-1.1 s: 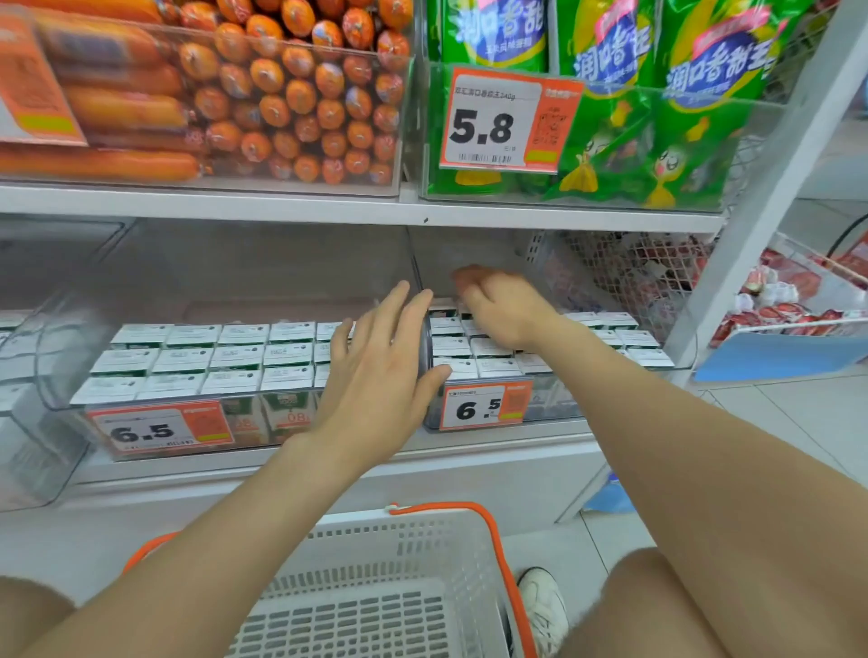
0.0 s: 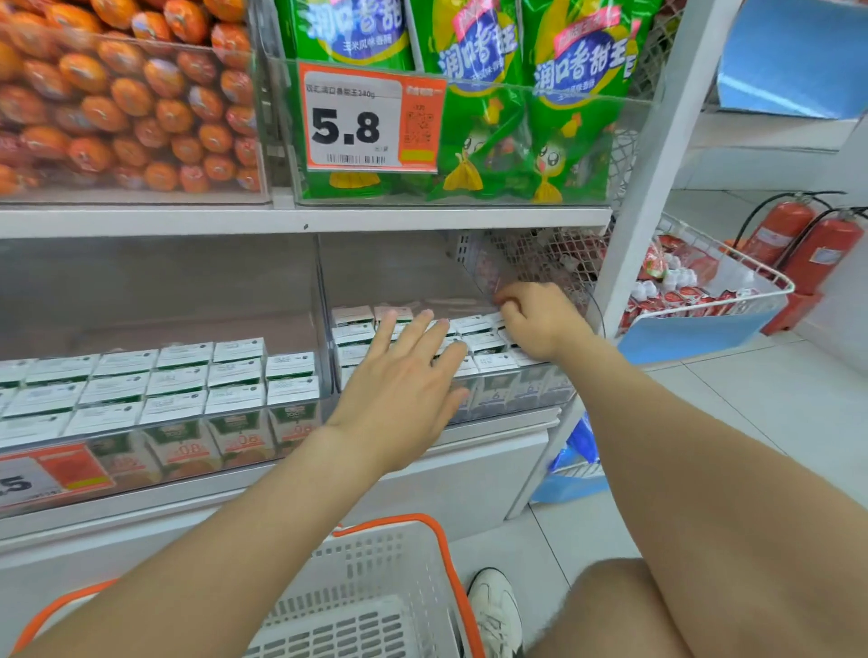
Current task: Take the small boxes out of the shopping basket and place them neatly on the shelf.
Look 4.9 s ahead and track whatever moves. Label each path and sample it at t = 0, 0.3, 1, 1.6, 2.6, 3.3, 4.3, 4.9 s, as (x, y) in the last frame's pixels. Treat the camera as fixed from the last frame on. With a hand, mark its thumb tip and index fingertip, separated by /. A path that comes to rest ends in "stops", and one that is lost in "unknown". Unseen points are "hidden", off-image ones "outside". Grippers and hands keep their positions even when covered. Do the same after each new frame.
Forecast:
left hand: (460, 384)/(451, 345) (456, 371)/(462, 327) (355, 363)/(329, 304) (326, 360)/(317, 334) (329, 362)/(322, 333) outside outside outside
right hand: (509, 302)/(500, 320) (490, 307)/(509, 332) (387, 304)/(384, 303) (346, 315)/(350, 310) (399, 303)/(386, 294) outside outside outside

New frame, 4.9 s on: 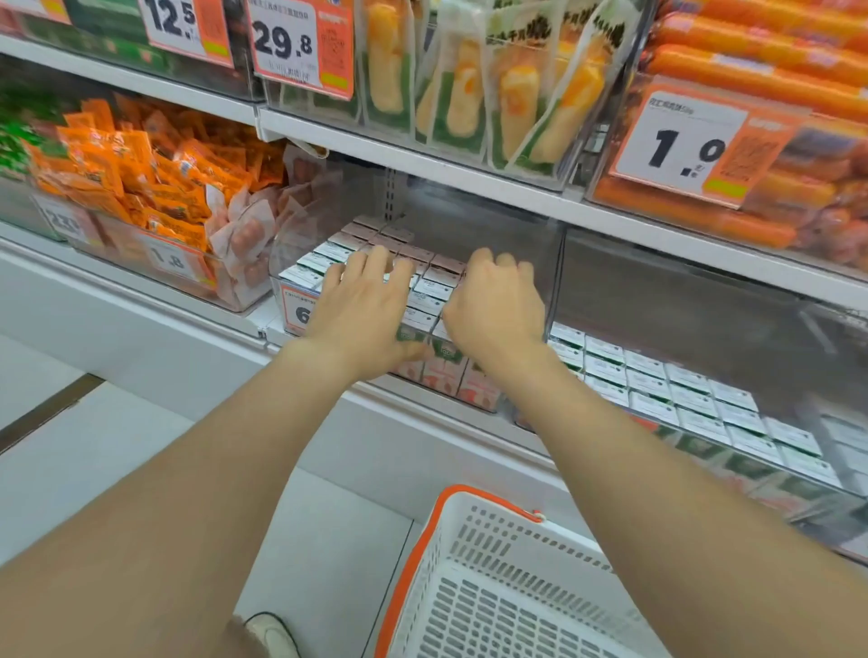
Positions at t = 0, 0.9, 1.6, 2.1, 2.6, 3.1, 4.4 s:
left hand: (430, 348)/(406, 279) (440, 352)/(410, 272) (424, 348)/(382, 256) (395, 338)/(343, 258) (389, 324)/(347, 245) (447, 352)/(401, 262) (420, 350)/(409, 282)
right hand: (470, 294)/(482, 274) (464, 263)/(479, 272) (397, 251)/(412, 273) (379, 224)/(387, 227) (360, 219)/(375, 225) (456, 280)/(470, 257) (428, 289)/(442, 285)

